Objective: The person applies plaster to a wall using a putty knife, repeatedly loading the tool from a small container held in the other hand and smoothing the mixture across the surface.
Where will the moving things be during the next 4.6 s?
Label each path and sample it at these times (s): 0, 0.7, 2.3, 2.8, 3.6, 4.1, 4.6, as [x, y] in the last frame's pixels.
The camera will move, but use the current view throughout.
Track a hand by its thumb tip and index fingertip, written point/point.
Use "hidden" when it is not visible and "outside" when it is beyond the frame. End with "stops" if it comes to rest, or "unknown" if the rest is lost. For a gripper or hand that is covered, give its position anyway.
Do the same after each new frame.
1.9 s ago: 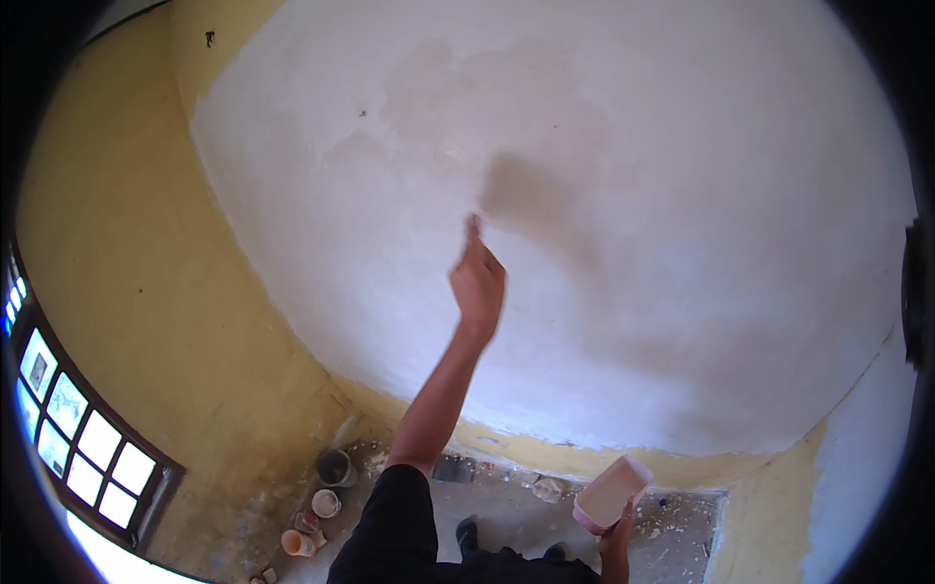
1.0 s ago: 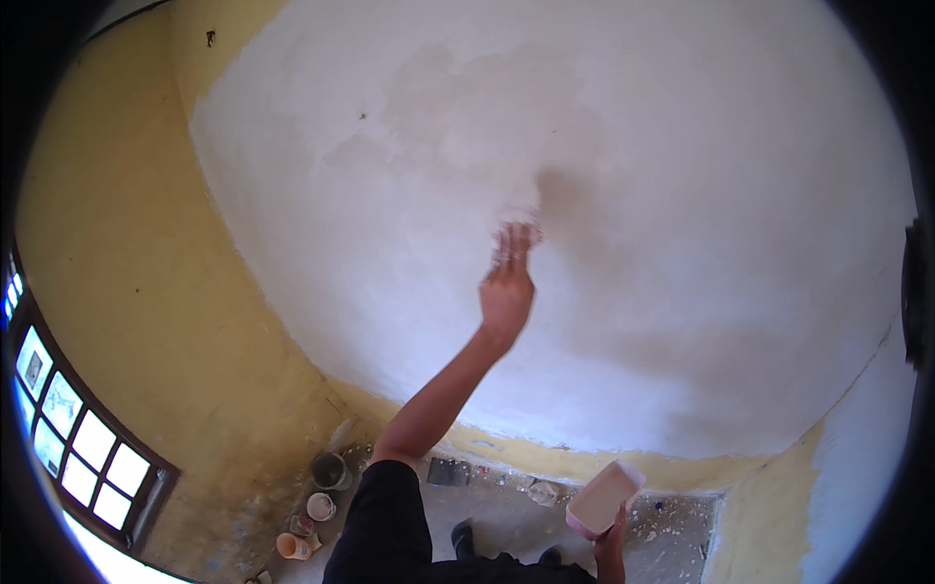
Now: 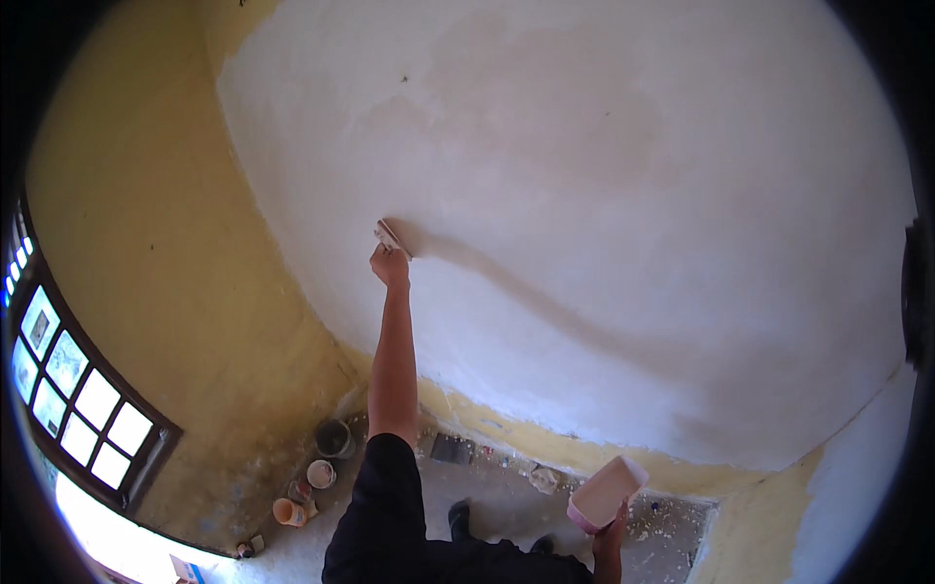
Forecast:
plaster-covered red putty knife: [393, 238] [574, 281] [527, 277] [531, 336] [523, 248] [610, 282] [608, 262]
pink plastic plaster container: [606, 493] [607, 495] [609, 494] [606, 493] [609, 494] [612, 498] [627, 504]
left hand: [386, 251]/[388, 244] [556, 320]/[562, 289] [521, 307]/[516, 285] [524, 360]/[526, 339] [526, 285]/[525, 259] [583, 289]/[582, 279] [585, 257]/[580, 252]
right hand: [625, 499]/[614, 489] [628, 501]/[618, 493] [631, 502]/[622, 494] [629, 502]/[617, 492] [631, 504]/[620, 494] [633, 506]/[623, 496] [647, 511]/[633, 501]

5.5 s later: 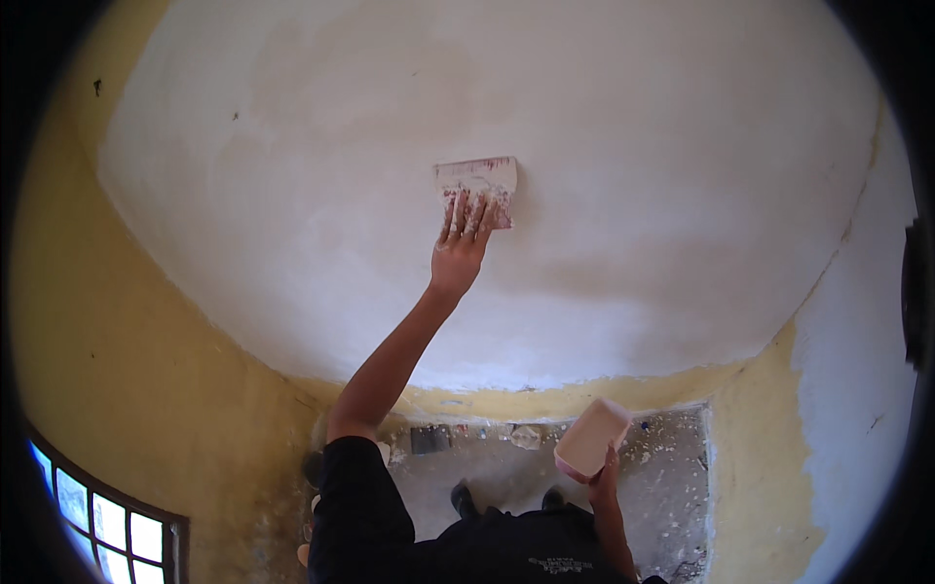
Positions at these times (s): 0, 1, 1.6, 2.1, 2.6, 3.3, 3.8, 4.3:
plaster-covered red putty knife: [476, 188] [488, 284] [503, 245] [534, 363] [557, 408] [559, 406] [481, 253] [503, 319]
pink plastic plaster container: [592, 439] [589, 440] [594, 438] [596, 429] [567, 416] [582, 416] [627, 401] [686, 381]
left hand: [474, 235]/[489, 206] [493, 316]/[500, 289] [503, 286]/[515, 253] [526, 373]/[529, 367] [555, 425]/[556, 414] [541, 412]/[544, 397] [511, 290]/[494, 269] [510, 324]/[510, 318]
right hand: [613, 444]/[599, 436] [611, 442]/[601, 436] [616, 442]/[603, 436] [619, 436]/[614, 429] [589, 423]/[583, 415] [602, 422]/[593, 414] [644, 412]/[639, 400] [710, 378]/[696, 376]

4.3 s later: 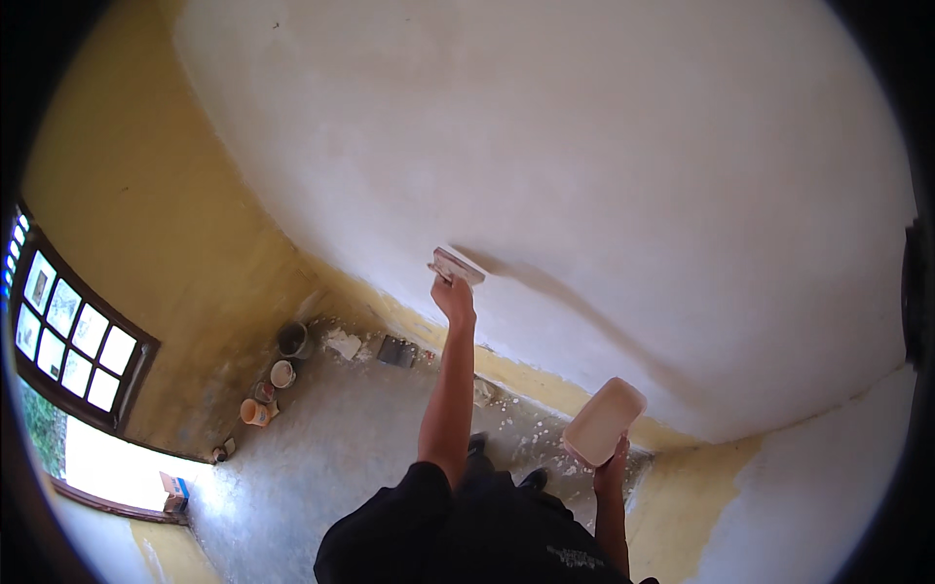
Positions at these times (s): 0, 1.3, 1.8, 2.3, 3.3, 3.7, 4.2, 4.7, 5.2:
plaster-covered red putty knife: [456, 267] [515, 291] [431, 188] [559, 137] [423, 170] [559, 137] [566, 216] [545, 350] [534, 356]
pink plastic plaster container: [603, 422] [604, 420] [600, 418] [590, 416] [587, 414] [588, 411] [589, 409] [562, 378] [547, 369]
left hand: [459, 275]/[464, 270] [507, 315]/[505, 293] [445, 198]/[451, 195] [541, 183]/[537, 150] [435, 180]/[438, 171] [530, 177]/[522, 147] [557, 262]/[566, 228] [544, 370]/[544, 360] [522, 356]/[527, 354]
right hand: [626, 435]/[617, 425] [623, 434]/[614, 422] [621, 431]/[615, 418] [617, 426]/[604, 413] [611, 422]/[603, 406] [614, 419]/[602, 405] [615, 416]/[603, 403] [577, 388]/[571, 382] [565, 381]/[564, 373]

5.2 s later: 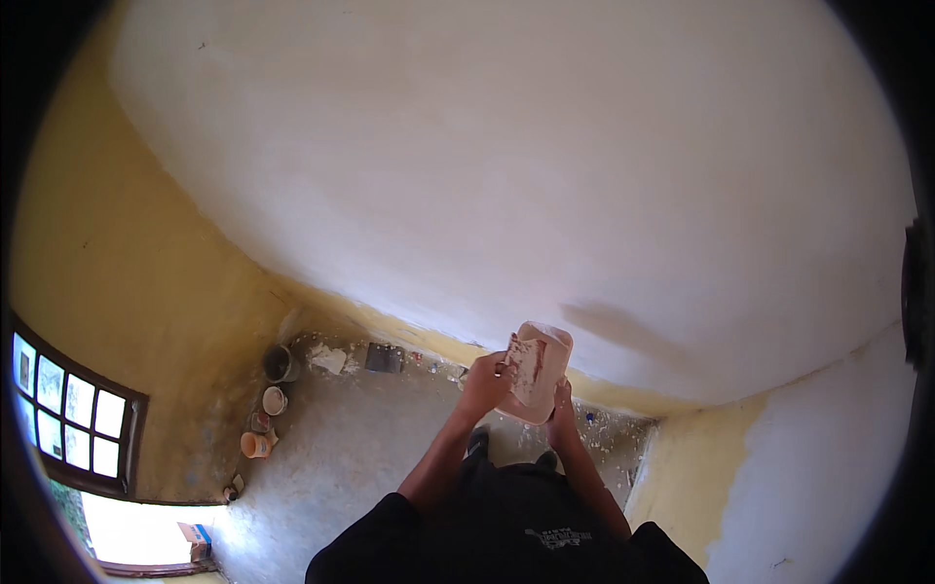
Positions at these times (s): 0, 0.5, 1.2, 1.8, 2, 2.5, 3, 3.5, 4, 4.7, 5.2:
plaster-covered red putty knife: [524, 365] [517, 359] [533, 341] [524, 348] [518, 353] [483, 291] outside [263, 49] outside [433, 131] [360, 11]
pink plastic plaster container: [538, 372] [549, 366] [546, 363] [541, 369] [541, 365] [541, 364] [542, 371] [546, 370] [547, 374] [562, 385] [556, 391]
left hand: [512, 368]/[517, 364] [497, 361]/[504, 349] [530, 364]/[530, 348] [515, 356]/[515, 344] [499, 352]/[503, 345] [459, 310]/[463, 289] [380, 47]/[368, 3] [284, 74]/[278, 57] outside [436, 184]/[436, 139] [388, 59]/[371, 27]
right hand: [559, 382]/[555, 372] [565, 381]/[562, 367] [566, 372]/[564, 365] [562, 375]/[557, 367] [565, 372]/[557, 363] [566, 371]/[556, 363] [570, 372]/[551, 362] [575, 372]/[552, 360] [578, 374]/[557, 361] [590, 388]/[572, 375] [587, 396]/[570, 382]

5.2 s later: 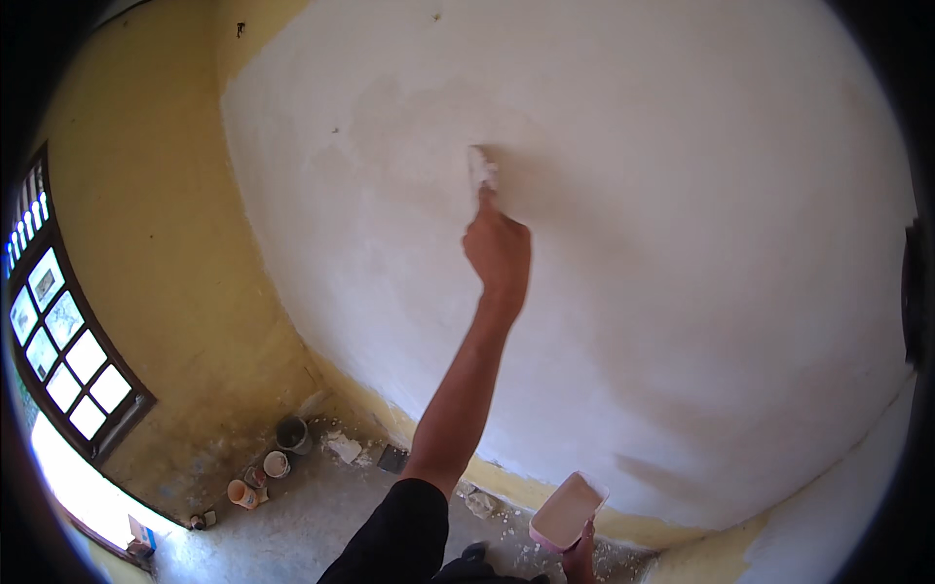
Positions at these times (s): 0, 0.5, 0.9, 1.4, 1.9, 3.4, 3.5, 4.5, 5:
plaster-covered red putty knife: [481, 175] [490, 202] [493, 309] [563, 228] [559, 458] [517, 449] [518, 453] [367, 106] [369, 157]
pink plastic plaster container: [565, 512] [573, 518] [574, 513] [575, 514] [566, 484] [528, 470] [527, 471] [539, 472] [542, 478]
left hand: [495, 223]/[486, 191] [512, 270]/[512, 232] [489, 343]/[489, 318] [561, 288]/[563, 242] [545, 468]/[545, 460] [507, 460]/[510, 454] [506, 460]/[508, 454] [363, 137]/[360, 119] [367, 191]/[369, 172]
right hand: [593, 518]/[578, 507] [597, 526]/[585, 511] [603, 521]/[589, 507] [601, 520]/[588, 507] [587, 492]/[579, 487] [546, 473]/[542, 469] [546, 473]/[543, 469] [566, 478]/[556, 473] [569, 485]/[556, 478]

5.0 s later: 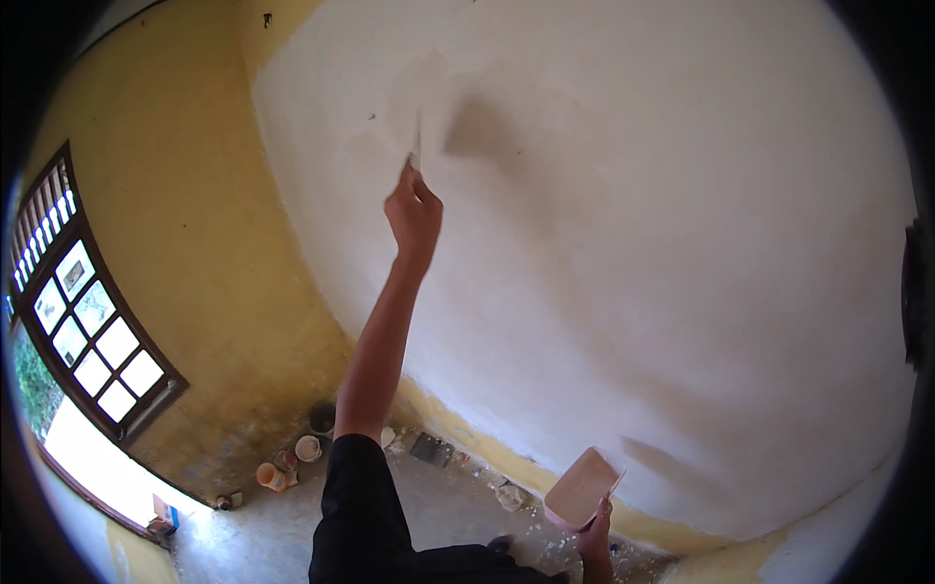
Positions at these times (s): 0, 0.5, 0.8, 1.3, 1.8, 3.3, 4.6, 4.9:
plaster-covered red putty knife: [416, 146] [415, 74] [525, 83] [422, 142] [369, 179] [364, 105] [497, 160] [391, 91]
left hand: [414, 184]/[416, 163] [427, 89]/[424, 99] [507, 131]/[511, 109] [433, 177]/[426, 148] [371, 182]/[374, 190] [368, 127]/[369, 116] [481, 205]/[486, 173] [393, 112]/[390, 100]

